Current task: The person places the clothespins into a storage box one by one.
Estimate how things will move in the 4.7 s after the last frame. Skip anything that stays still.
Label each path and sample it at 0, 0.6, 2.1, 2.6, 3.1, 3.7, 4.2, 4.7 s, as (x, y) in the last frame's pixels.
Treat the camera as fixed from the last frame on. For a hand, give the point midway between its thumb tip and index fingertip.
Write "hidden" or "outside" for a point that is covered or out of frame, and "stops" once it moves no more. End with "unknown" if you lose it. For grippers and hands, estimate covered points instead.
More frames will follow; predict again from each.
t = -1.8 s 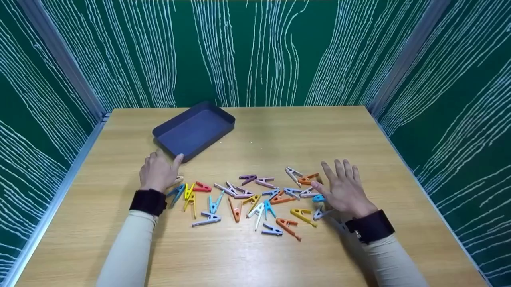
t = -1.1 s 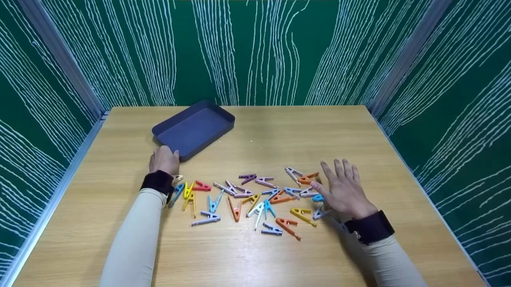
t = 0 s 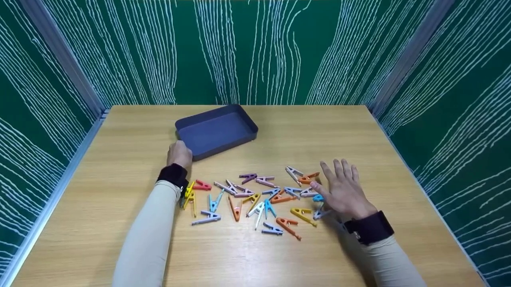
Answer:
dark blue storage tray: (216, 132) (233, 137) hidden (250, 147) stops
left hand: (196, 149) (208, 150) unknown

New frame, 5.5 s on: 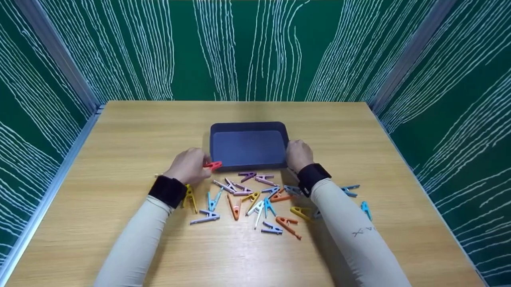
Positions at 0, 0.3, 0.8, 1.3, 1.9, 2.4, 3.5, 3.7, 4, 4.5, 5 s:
red clothespin: (213, 166) (228, 155) (236, 149) (239, 152) stops
golden yellow clothespin: (189, 199) (189, 199) (189, 199) (189, 199) (189, 199) (189, 199) (200, 190) (206, 173) (221, 152) (229, 142) (226, 150)
left hand: (220, 168) (235, 158) (242, 149) (245, 149) (220, 162) (203, 194) (206, 194) (214, 178) (227, 159) (235, 145) (234, 141)

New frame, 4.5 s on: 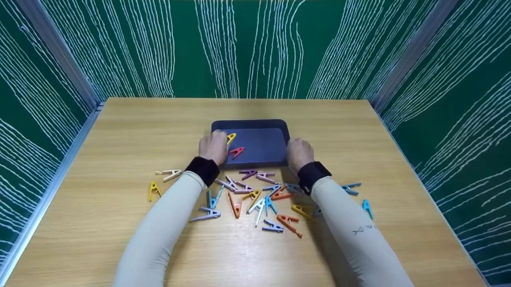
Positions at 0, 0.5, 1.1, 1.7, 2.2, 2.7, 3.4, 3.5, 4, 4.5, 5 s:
bright yellow clothespin: hidden hidden hidden (188, 184) hidden hidden (199, 184) (200, 182) (226, 157) (246, 149) (251, 158)
left hand: (237, 143) (236, 139) (222, 148) (198, 174) (209, 179) (219, 190) (205, 190) (205, 186) (231, 162) (249, 151) (255, 153)

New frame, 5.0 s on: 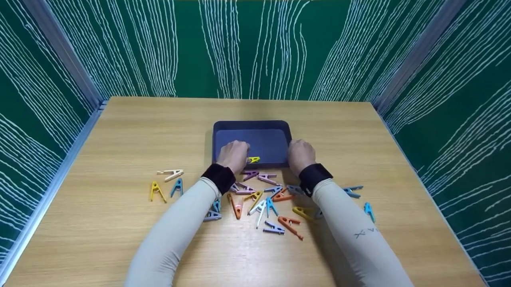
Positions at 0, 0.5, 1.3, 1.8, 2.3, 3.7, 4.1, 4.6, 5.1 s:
cream white clothespin: (172, 174) (172, 174) (172, 174) (172, 174) (175, 172) (235, 141) (241, 140) stops
left hand: (257, 154) (252, 154) (219, 163) (179, 165) (179, 175) (242, 146) (249, 138) (227, 142) (223, 148)

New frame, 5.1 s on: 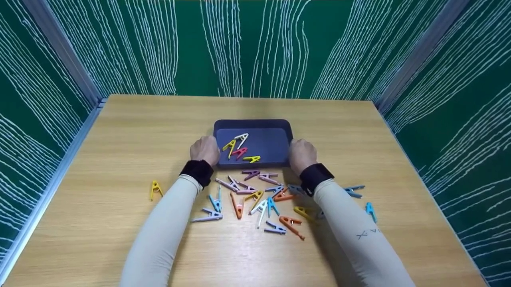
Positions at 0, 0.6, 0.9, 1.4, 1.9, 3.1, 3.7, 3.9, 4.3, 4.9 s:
pale lavender clothespin: hidden hidden hidden (298, 172) (297, 171) (290, 151) (278, 144) (278, 147) stops
right hand: (305, 146) (306, 146) (306, 148) (311, 152) (313, 175) (303, 156) (292, 147) (292, 149) (293, 149) (308, 143)

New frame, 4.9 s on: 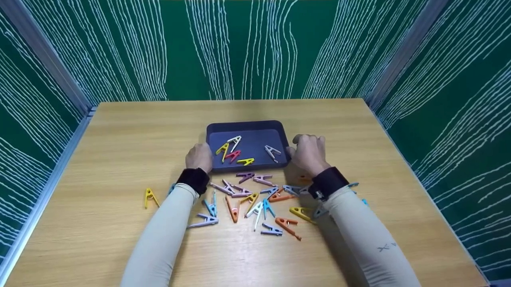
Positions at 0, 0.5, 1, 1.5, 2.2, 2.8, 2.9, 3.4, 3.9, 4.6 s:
orange clothespin: (305, 179) (305, 179) (304, 178) (303, 175) (290, 150) (265, 147) (262, 148) (257, 153) stops
right hand: (300, 143) (314, 163) (316, 177) (319, 174) (301, 154) (277, 151) (275, 152) (273, 154) (278, 148) (308, 162)

